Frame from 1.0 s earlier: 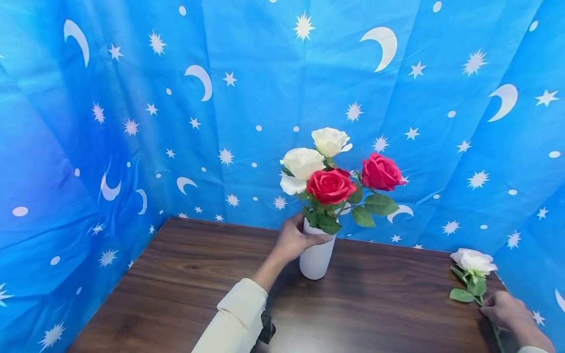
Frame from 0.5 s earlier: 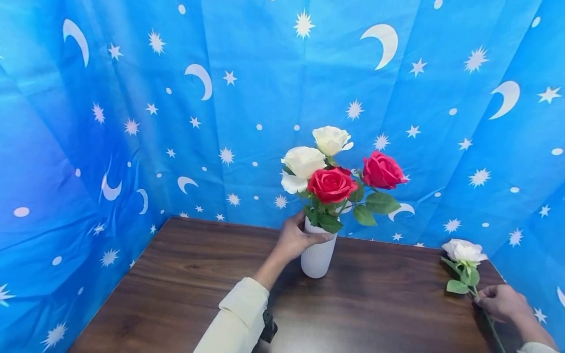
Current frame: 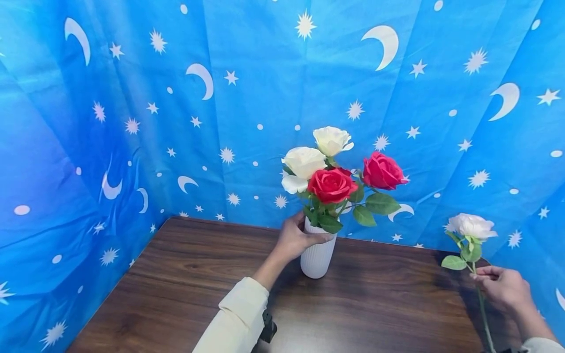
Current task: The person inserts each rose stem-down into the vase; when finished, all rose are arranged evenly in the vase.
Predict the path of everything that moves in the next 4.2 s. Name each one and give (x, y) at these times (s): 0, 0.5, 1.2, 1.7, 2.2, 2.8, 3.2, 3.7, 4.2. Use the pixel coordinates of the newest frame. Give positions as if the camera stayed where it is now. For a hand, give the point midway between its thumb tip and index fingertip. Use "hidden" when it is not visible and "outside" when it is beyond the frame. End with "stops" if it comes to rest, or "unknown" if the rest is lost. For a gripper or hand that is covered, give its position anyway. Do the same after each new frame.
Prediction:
pale pink rose: (471, 250) (480, 219) (494, 192) (485, 171) (472, 149) (457, 122) (440, 122) (430, 128) hidden
right hand: (478, 272) (472, 245) (469, 217) (456, 200) (438, 179) (416, 150) (403, 148) (394, 155) unknown

